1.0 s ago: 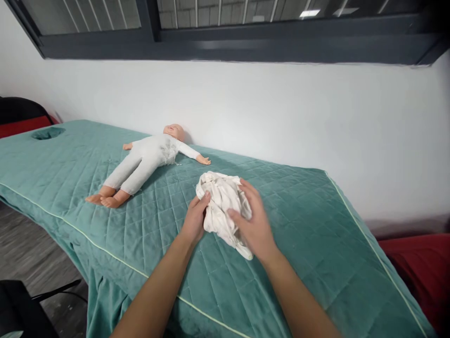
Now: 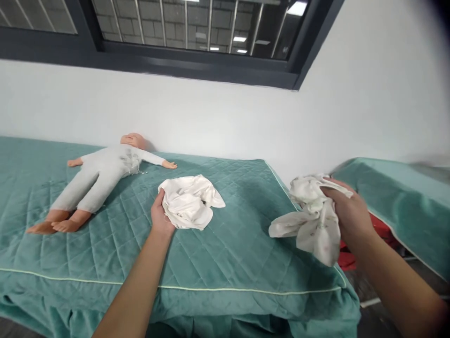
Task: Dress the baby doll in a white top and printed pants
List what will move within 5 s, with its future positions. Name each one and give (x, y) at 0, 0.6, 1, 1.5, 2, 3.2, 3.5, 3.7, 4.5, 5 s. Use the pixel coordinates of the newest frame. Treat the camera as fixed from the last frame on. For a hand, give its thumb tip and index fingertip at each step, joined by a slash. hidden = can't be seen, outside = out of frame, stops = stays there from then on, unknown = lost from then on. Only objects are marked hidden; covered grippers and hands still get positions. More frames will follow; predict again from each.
white baby top: (189, 202) (189, 202) (190, 202) (185, 201) (119, 237) (179, 202) (190, 234) (200, 231) (199, 221) (204, 199)
printed baby pants: (313, 218) (282, 213) (281, 203) (292, 216) stops
left hand: (166, 188)/(177, 181) (171, 188)/(180, 182) (171, 188)/(180, 182) (173, 178)/(175, 176) (151, 168)/(156, 165) (113, 171)/(124, 165) (145, 187)/(142, 191) (155, 194)/(153, 191) (191, 196)/(187, 182) (194, 178)/(191, 170)
right hand: (319, 187)/(318, 180) (273, 227)/(271, 207) (295, 224)/(281, 207) (252, 204)/(248, 183) (151, 172)/(164, 173) (252, 174)/(243, 167) (250, 185)/(252, 184) (239, 188)/(240, 186) (208, 197)/(218, 183) (213, 180)/(221, 172)

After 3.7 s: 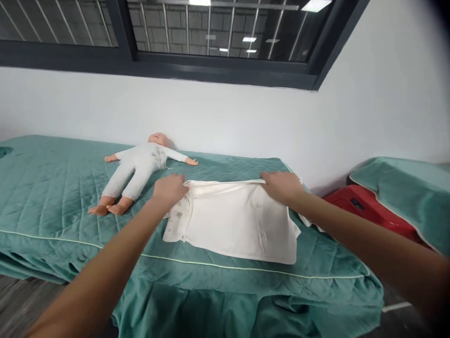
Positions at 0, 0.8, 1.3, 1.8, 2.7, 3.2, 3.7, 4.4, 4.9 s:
white baby top: (231, 220) (225, 212) (226, 194) (228, 193) (227, 192) (228, 192) (227, 190) stops
left hand: (189, 187)/(185, 185) (216, 190)/(212, 178) (217, 174)/(213, 168) (217, 174)/(213, 166) (216, 172)/(213, 167) (215, 172)/(211, 167) (212, 175)/(210, 176) (218, 186)/(214, 178) (217, 203)/(214, 208)
right hand: (263, 183)/(263, 182) (232, 192)/(240, 180) (234, 177)/(240, 169) (234, 177)/(241, 168) (235, 176)/(240, 169) (233, 175)/(237, 169) (233, 174)/(237, 169) (230, 185)/(238, 178) (232, 215)/(231, 204)

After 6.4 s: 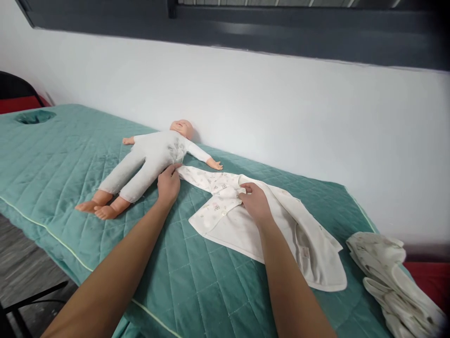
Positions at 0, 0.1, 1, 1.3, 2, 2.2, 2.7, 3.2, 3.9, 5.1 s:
left hand: (174, 173)/(182, 165) (178, 168)/(182, 165) (195, 192)/(201, 185) (204, 240)/(222, 227) (233, 241)/(232, 240) (232, 227)/(230, 230) (212, 221)/(219, 211) (214, 225)/(218, 219) stops
right hand: (241, 195)/(239, 186) (242, 195)/(239, 185) (244, 193)/(242, 183) (245, 190)/(246, 182) (249, 193)/(248, 186) (244, 189)/(244, 185) (232, 192)/(230, 189) (312, 205)/(310, 204) (342, 211)/(337, 206) (304, 207)/(303, 207)

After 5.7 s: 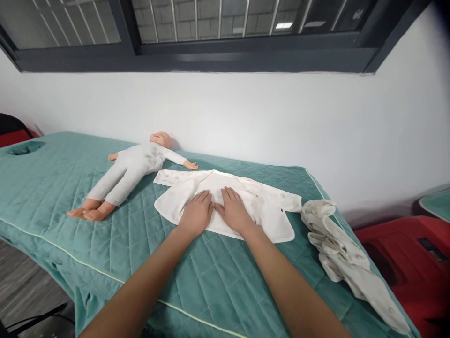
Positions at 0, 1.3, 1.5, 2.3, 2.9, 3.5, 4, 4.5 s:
baby doll: (140, 161) (140, 161) (140, 161) (140, 161) (140, 161) (140, 161) (126, 143) (201, 162)
left hand: (211, 202)/(212, 195) (206, 178)/(206, 173) (206, 180)/(208, 176) (216, 200)/(209, 188) (154, 203)/(162, 188) (112, 157)/(117, 160) (100, 145)/(115, 151) (177, 170)/(191, 169)
right hand: (216, 202)/(220, 189) (240, 186)/(245, 176) (239, 187)/(242, 178) (223, 200)/(232, 189) (203, 211)/(210, 190) (157, 141)/(167, 138) (135, 115)/(159, 114) (201, 125)/(213, 129)

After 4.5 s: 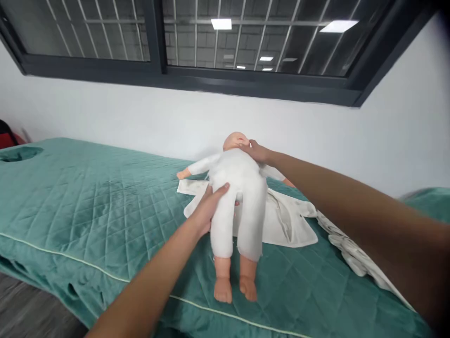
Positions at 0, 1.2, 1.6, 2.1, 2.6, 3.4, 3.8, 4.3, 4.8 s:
baby doll: (238, 175) (251, 200) (253, 202) (270, 207) (269, 207) (266, 202) (264, 202) (257, 200) (247, 203)
white baby top: (274, 216) (225, 216) (224, 213) (237, 214) (234, 214) (235, 214) (236, 215) (240, 217) (288, 228)
left hand: (230, 182)/(229, 181) (220, 197)/(220, 194) (215, 193)/(215, 193) (206, 188)/(207, 189) (211, 188)/(211, 192) (211, 189)/(202, 188) (214, 196)/(207, 196) (239, 180)/(236, 186) (255, 179)/(254, 180)
right hand: (236, 142)/(240, 145) (221, 184)/(220, 174) (218, 184)/(220, 179) (227, 188)/(227, 184) (225, 191)/(228, 188) (290, 192)/(288, 198) (285, 192)/(284, 196) (281, 192)/(277, 191) (267, 196)/(259, 189)

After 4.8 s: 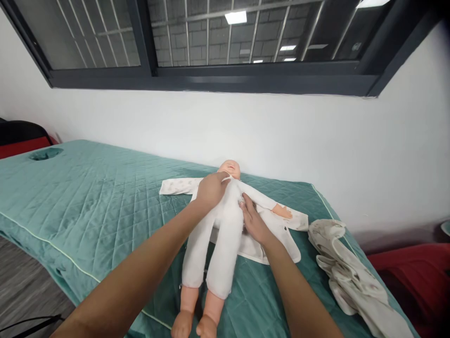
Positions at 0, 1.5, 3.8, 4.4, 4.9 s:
baby doll: (225, 207) hidden (215, 193) stops
white baby top: (250, 239) (207, 205) (248, 231) (245, 234) (256, 220)
left hand: (230, 181)/(231, 182) (174, 185)/(173, 185) (269, 198)/(276, 196) (260, 200)/(263, 198) (257, 204)/(258, 202)

